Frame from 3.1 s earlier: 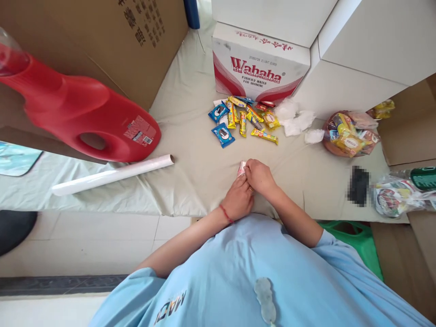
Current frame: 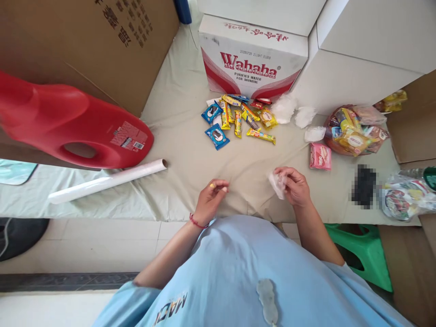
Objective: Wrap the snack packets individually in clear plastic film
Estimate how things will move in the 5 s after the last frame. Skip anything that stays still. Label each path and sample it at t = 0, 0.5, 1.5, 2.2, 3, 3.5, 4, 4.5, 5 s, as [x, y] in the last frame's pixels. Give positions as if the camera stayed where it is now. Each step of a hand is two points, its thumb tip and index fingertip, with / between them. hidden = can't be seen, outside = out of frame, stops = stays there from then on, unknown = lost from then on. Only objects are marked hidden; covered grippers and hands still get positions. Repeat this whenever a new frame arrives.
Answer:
clear plastic film sheet: [277, 184] [254, 186] [262, 189] [252, 182] [239, 173] [240, 175] [251, 163] [237, 177] [249, 173]
left hand: [226, 187]/[228, 185] [246, 186]/[242, 186] [258, 193]/[253, 178] [233, 173]/[229, 178] [225, 173]/[220, 178] [212, 170]/[209, 176] [215, 174]/[209, 177] [222, 186]/[212, 184] [224, 168]/[215, 167]
right hand: [281, 177]/[280, 177] [266, 178]/[267, 177] [271, 180]/[275, 186] [282, 174]/[281, 173] [246, 179]/[249, 188] [266, 179]/[269, 183] [287, 170]/[289, 170] [251, 163]/[239, 154] [261, 189]/[254, 180]

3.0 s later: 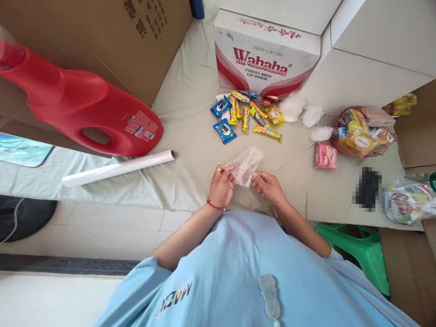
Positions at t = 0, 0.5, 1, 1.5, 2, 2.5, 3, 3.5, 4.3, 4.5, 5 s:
clear plastic film sheet: [246, 166] [246, 169] [257, 158] [243, 170] [254, 167] [257, 168] [256, 169] [255, 177] [246, 180] stops
left hand: [231, 166]/[226, 171] [219, 162]/[215, 168] [221, 167]/[215, 169] [228, 178]/[218, 177] [230, 162]/[221, 161] [225, 155]/[219, 151] unknown
right hand: [251, 174]/[254, 183] [271, 174]/[274, 179] [292, 168]/[293, 168] [257, 158]/[246, 149] [265, 185]/[258, 176] [259, 196]/[252, 196] [257, 198]/[244, 184] [265, 198]/[254, 194] [246, 186]/[234, 177] [245, 186]/[237, 182] [273, 172]/[271, 171]

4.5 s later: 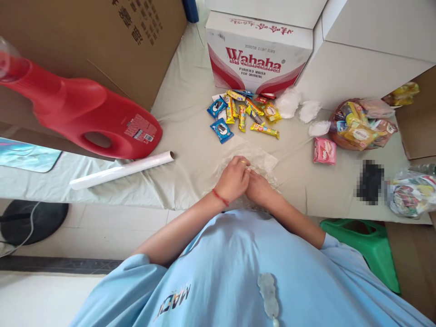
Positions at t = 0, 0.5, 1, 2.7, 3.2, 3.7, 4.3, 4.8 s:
blue snack packet: [222, 131] [222, 131] [222, 131] [213, 103] [228, 120] [241, 136] [246, 173] [246, 174]
blue snack packet: [217, 107] [217, 107] [217, 107] [217, 107] [215, 109] [246, 123] [256, 157] [248, 170]
left hand: [243, 169]/[250, 167] [232, 173]/[229, 159] [230, 171]/[223, 157] [231, 179]/[226, 163] stops
right hand: [243, 183]/[236, 180] [272, 169]/[270, 168] [278, 164]/[279, 166] [216, 113]/[213, 103] [216, 106]/[215, 104] [240, 128]/[239, 118] [253, 156]/[252, 154] [247, 180]/[246, 162]

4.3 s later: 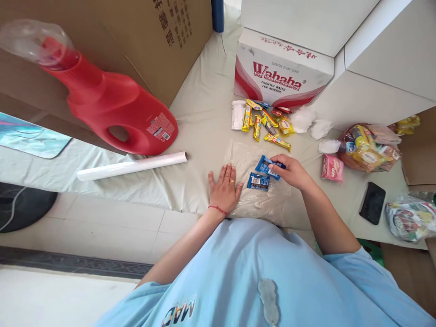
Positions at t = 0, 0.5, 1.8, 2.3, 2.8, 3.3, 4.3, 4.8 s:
clear plastic film sheet: [259, 182] [259, 182] [259, 182] [250, 185] [251, 175] [252, 169] [257, 170] [252, 175]
blue snack packet: [258, 182] [257, 182] [254, 182] [255, 182] [255, 182] [255, 182] [256, 178] [251, 178]
blue snack packet: [269, 167] [259, 178] [255, 179] [256, 179] [256, 179] [256, 179] [256, 177] [251, 176]
left hand: [241, 183]/[236, 167] [241, 183]/[235, 167] [234, 181]/[230, 165] [206, 192]/[218, 186] [219, 181]/[219, 184] [239, 190]/[244, 185] [251, 183]/[255, 175] [240, 181]/[247, 176]
right hand: [268, 166]/[265, 163] [257, 188]/[257, 170] [256, 185]/[257, 166] [275, 217]/[268, 216] [277, 179]/[277, 179] [278, 170]/[276, 173] [259, 155]/[257, 155] [253, 184]/[247, 182]

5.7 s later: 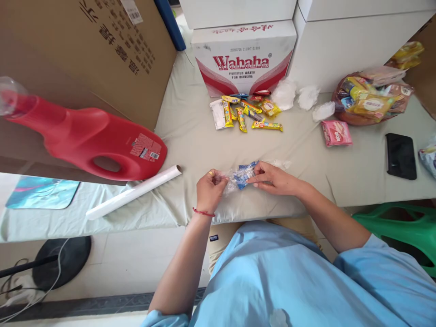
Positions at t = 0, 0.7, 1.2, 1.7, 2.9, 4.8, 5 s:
clear plastic film sheet: [243, 176] [254, 170] [243, 169] [240, 168] hidden hidden hidden
blue snack packet: [245, 176] [250, 170] [242, 169] [239, 169] hidden hidden hidden
left hand: [228, 177]/[224, 179] [256, 183]/[258, 168] [254, 185]/[259, 176] [248, 203]/[255, 200] [230, 192]/[228, 186] [220, 203]/[226, 194] [220, 204]/[226, 194]
right hand: [255, 185]/[246, 184] [273, 171]/[274, 166] [243, 160]/[246, 160] [234, 178]/[239, 164] unknown

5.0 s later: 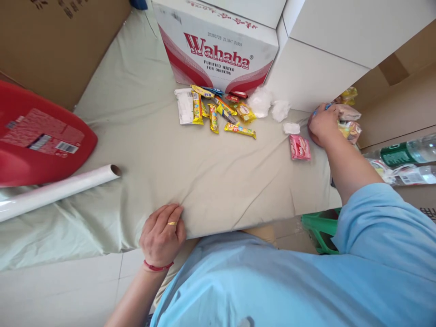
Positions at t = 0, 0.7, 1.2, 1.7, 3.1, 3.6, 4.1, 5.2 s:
clear plastic film sheet: hidden [323, 114] [323, 115] hidden [333, 123] [339, 115] [340, 103] [339, 113]
blue snack packet: hidden [323, 114] [323, 115] hidden [333, 123] [339, 115] [340, 103] [339, 113]
blue snack packet: hidden [323, 114] [323, 115] hidden [333, 123] [339, 115] [340, 103] [339, 113]
red basket of wrapped snacks: [341, 125] [330, 127] [329, 129] [329, 129] [339, 130] [344, 120] [344, 108] [343, 117]
right hand: [312, 116]/[323, 105] [335, 117]/[339, 111] [326, 115]/[325, 110] unknown

